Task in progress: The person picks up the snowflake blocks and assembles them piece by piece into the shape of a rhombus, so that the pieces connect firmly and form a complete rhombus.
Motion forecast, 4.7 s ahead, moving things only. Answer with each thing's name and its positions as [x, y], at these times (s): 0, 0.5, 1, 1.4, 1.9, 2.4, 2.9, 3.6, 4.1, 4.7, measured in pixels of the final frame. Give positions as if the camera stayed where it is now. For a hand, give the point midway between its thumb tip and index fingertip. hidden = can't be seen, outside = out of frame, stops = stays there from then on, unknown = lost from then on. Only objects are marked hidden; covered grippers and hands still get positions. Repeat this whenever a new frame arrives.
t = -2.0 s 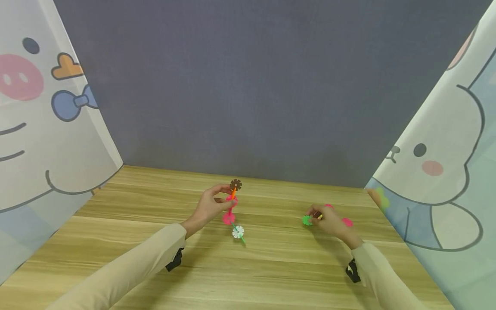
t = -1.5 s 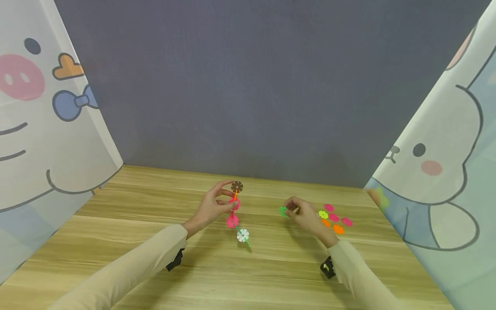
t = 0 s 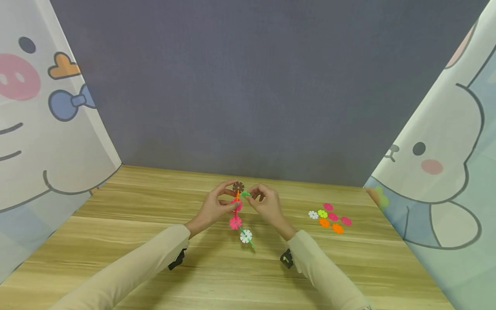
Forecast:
green snowflake block: [246, 195] [245, 194] [245, 193] [245, 194] [244, 194] [242, 194] [234, 192] [231, 193] [230, 194] [227, 194]
left hand: [237, 194] [238, 195] [239, 195] [239, 197] [238, 195] [235, 193] [229, 194] [225, 194] [224, 195] [224, 198]
right hand: [245, 198] [245, 198] [246, 198] [245, 198] [243, 199] [246, 199] [274, 204] [310, 210] [316, 215] [315, 217]

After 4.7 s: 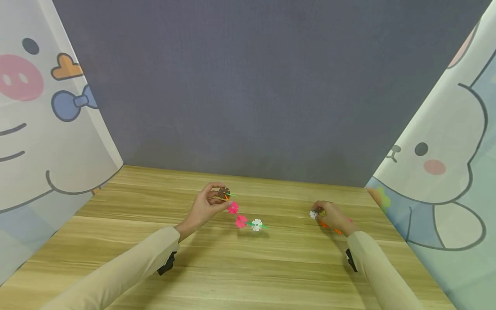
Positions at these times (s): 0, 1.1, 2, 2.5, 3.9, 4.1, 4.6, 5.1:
green snowflake block: [229, 195] [229, 196] [233, 197] [235, 198] stops
white snowflake block: [314, 214] [310, 208] [277, 203] [258, 200] [246, 201] stops
right hand: [316, 218] [314, 209] [279, 203] [260, 201] [246, 202] stops

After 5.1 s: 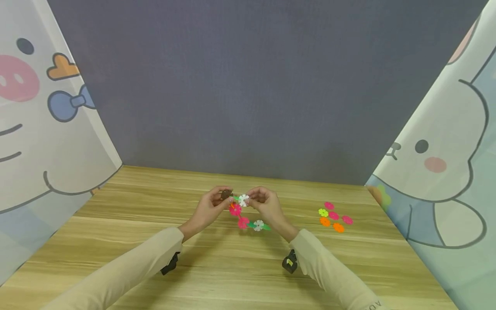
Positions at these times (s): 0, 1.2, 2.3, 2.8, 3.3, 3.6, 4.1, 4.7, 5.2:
orange snowflake block: [325, 222] [325, 222] [325, 222] [325, 222] [325, 222] [324, 221] [326, 219] [316, 214] [292, 213]
right hand: [245, 201] [243, 201] [288, 208] [317, 218] [327, 224] [327, 227] [329, 225] [319, 217] [295, 216]

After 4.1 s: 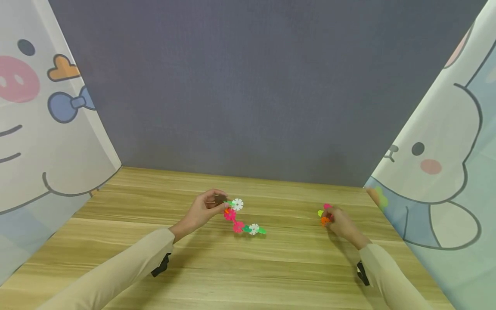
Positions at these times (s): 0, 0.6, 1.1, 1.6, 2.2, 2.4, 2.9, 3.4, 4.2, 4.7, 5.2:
orange snowflake block: [325, 220] [316, 215] [292, 214] [268, 210] [253, 207] [252, 206] [251, 206] [250, 208] [247, 208] stops
left hand: [226, 204] [225, 204] [225, 204] [227, 204] [227, 205] [228, 205] [228, 205] [228, 203] [236, 208] stops
right hand: [328, 227] [318, 219] [294, 218] [270, 214] [254, 211] [253, 211] [251, 212] [251, 212] [248, 213] [247, 215] [244, 215]

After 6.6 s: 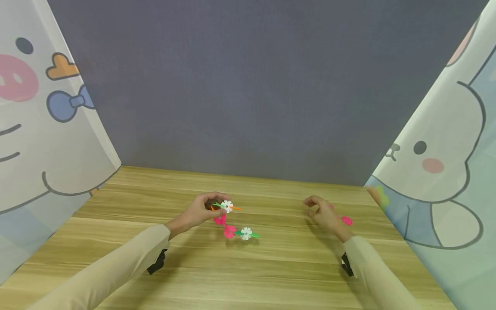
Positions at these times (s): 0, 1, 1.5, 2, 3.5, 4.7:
yellow snowflake block: hidden [322, 213] [323, 213] [325, 215] [267, 217] [247, 215]
right hand: [307, 211] [326, 218] [326, 218] [330, 216] [269, 218] [247, 216]

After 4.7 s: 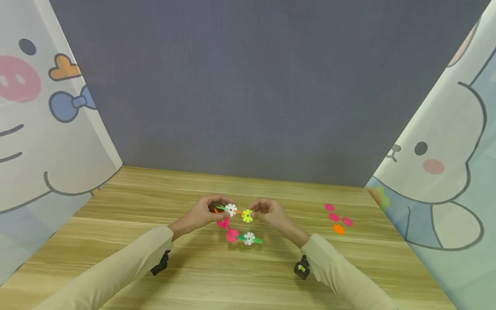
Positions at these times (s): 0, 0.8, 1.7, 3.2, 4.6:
right hand: [248, 216] [246, 217] [247, 215] [335, 227] [344, 229]

